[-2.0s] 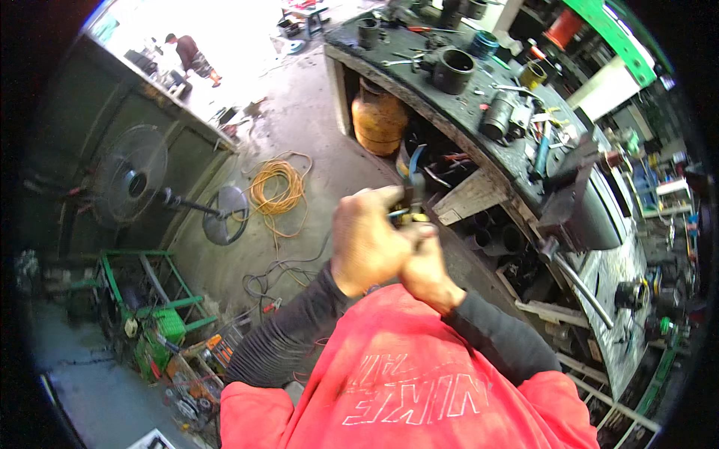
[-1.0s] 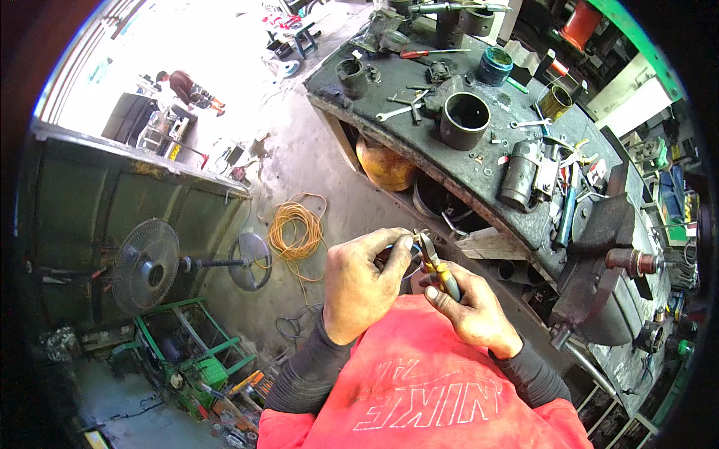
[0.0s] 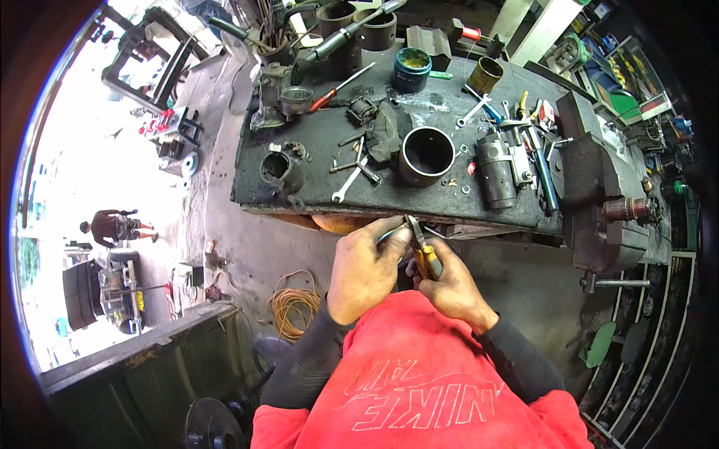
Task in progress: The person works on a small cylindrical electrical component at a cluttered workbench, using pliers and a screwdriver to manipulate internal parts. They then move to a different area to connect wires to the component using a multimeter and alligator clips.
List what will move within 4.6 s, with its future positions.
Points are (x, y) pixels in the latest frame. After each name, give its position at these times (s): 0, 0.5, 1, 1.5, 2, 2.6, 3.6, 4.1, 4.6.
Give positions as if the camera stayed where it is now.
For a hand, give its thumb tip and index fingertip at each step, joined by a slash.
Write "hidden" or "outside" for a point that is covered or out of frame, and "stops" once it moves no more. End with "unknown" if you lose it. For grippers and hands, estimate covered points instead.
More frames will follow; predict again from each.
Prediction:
yellow-handled cutting pliers: (425, 253) (423, 261) (416, 265) (414, 264) (419, 263) (417, 262) (552, 198) hidden hidden
short blue wire with terminal: (393, 230) (392, 235) (381, 241) (379, 240) (379, 240) (392, 239) (459, 325) hidden hidden
left hand: (406, 235)/(400, 225) (398, 234)/(397, 226) (393, 239)/(391, 233) (390, 238)/(388, 231) (390, 237)/(390, 230) (403, 235)/(402, 232) (444, 282)/(441, 278) (435, 410)/(430, 405) outside
right hand: (419, 282)/(413, 256) (409, 282)/(412, 271) (402, 284)/(411, 282) (403, 283)/(410, 282) (410, 291)/(416, 281) (412, 288)/(406, 269) (491, 218)/(489, 205) (431, 430)/(437, 428) outside

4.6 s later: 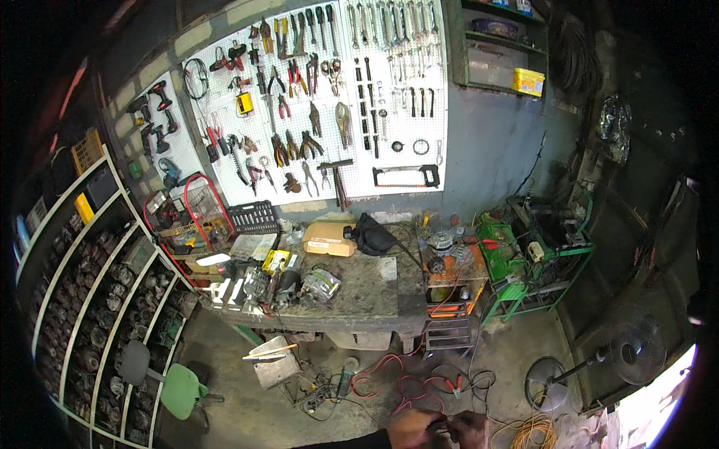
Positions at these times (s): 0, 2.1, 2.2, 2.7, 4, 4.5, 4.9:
roll of black electrical tape: hidden (371, 283) (356, 329) outside hidden hidden hidden
left hand: (441, 428)/(440, 424) (352, 332)/(352, 337) (336, 331)/(337, 335) outside unknown
right hand: (450, 417)/(447, 421) (371, 280)/(358, 263) (367, 332)/(346, 314) outside unknown

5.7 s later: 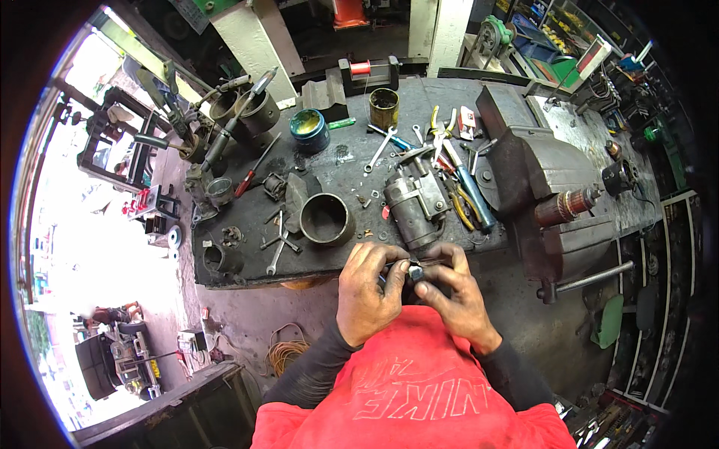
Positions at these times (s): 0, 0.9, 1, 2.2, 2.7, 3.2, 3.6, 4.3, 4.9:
short blue wire with terminal: hidden hidden hidden hidden (325, 293) (318, 283) (314, 256) (421, 247) (483, 242)
roll of black electrical tape: (415, 273) (428, 246) (418, 261) (422, 257) (383, 218) (353, 189) stops
left hand: (404, 264)/(403, 258) (412, 282)/(414, 248) (415, 277)/(416, 241) (414, 249)/(409, 248) (296, 209)/(302, 213) (291, 225)/(296, 225) (338, 208)/(338, 200) (441, 194)/(448, 196) (437, 196)/(444, 198)
right hand: (414, 291)/(416, 273) (430, 267)/(433, 261) (432, 269)/(434, 264) (417, 263)/(417, 255) (350, 204)/(362, 195) (387, 172)/(391, 173) (379, 177)/(388, 173) (445, 218)/(448, 213) (437, 213)/(442, 209)

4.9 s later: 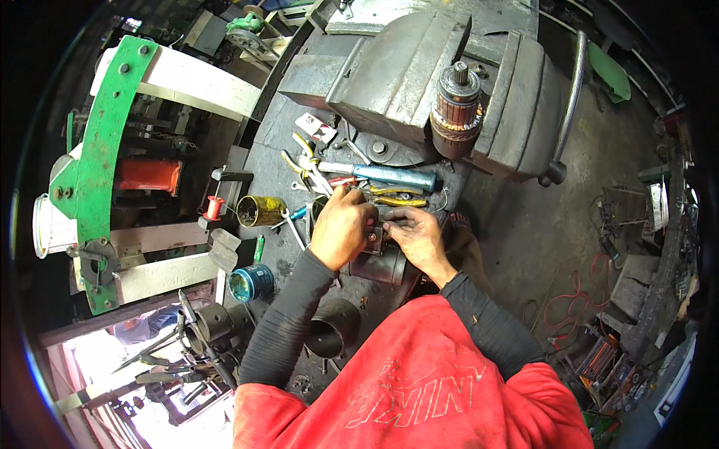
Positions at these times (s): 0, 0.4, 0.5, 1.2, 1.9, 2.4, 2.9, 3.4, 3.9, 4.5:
left hand: (365, 224)/(372, 216) (368, 213)/(379, 210) (371, 214)/(379, 210) (388, 208)/(391, 200) (388, 209)/(392, 206) (391, 208)/(394, 206) (390, 209)/(393, 206) (377, 228)/(378, 223) stops
right hand: (385, 227)/(385, 217) (385, 224)/(382, 217) (384, 223)/(381, 219) (389, 226)/(388, 221) (389, 223)/(391, 217) (392, 224)/(392, 225) (390, 223)/(395, 221) (377, 247)/(380, 238) (380, 240)/(382, 237) (374, 245)/(376, 236)

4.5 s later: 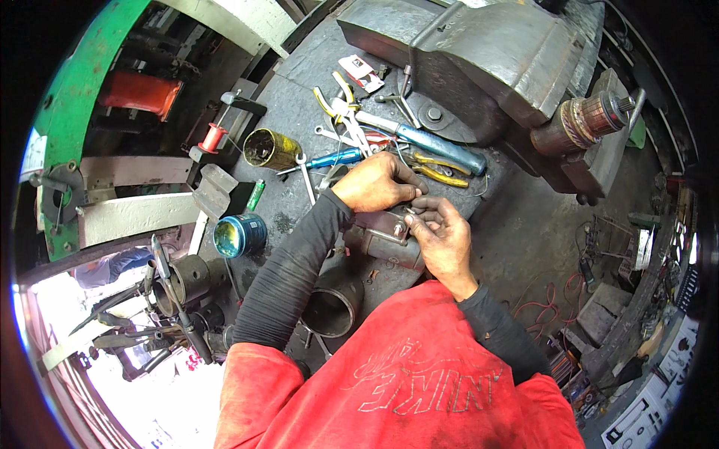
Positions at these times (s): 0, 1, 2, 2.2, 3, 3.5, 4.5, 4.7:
short blue wire with terminal: (485, 187) (485, 186) (402, 159) stops
blue-handled screwdriver: (334, 159) (334, 159) (334, 159) (334, 159) (306, 139) (478, 246) stops
left hand: (413, 195)/(415, 190) (414, 195)/(416, 189) (415, 218)/(417, 204) (416, 217)/(421, 205) (411, 213)/(419, 205) (406, 215)/(410, 206) stops
right hand: (409, 216)/(412, 206) (413, 213)/(418, 214) (426, 203)/(435, 219) (368, 140)/(378, 137) (330, 130)/(322, 124) (484, 258)/(490, 246) (480, 261)/(488, 242) (512, 256)/(503, 241)

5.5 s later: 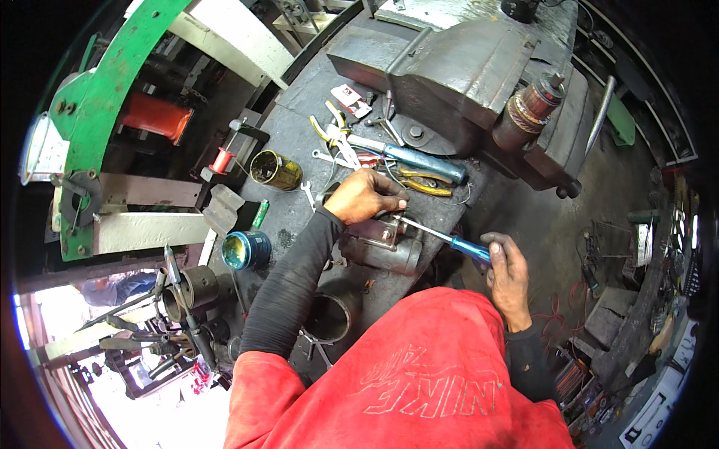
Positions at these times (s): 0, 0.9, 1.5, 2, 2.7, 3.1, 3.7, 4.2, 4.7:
left hand: (403, 206)/(402, 201) (400, 206)/(400, 200) (401, 206)/(399, 202) (389, 214)/(401, 203) (390, 219)/(402, 206) (390, 215)/(402, 202) stops
right hand: (489, 250)/(483, 246) (466, 253)/(475, 243) (469, 255)/(472, 254) (470, 259)/(477, 236) (473, 260)/(478, 255) (472, 250)/(471, 260) (472, 241)/(474, 258) (473, 245)/(474, 260) (473, 246)/(474, 258)

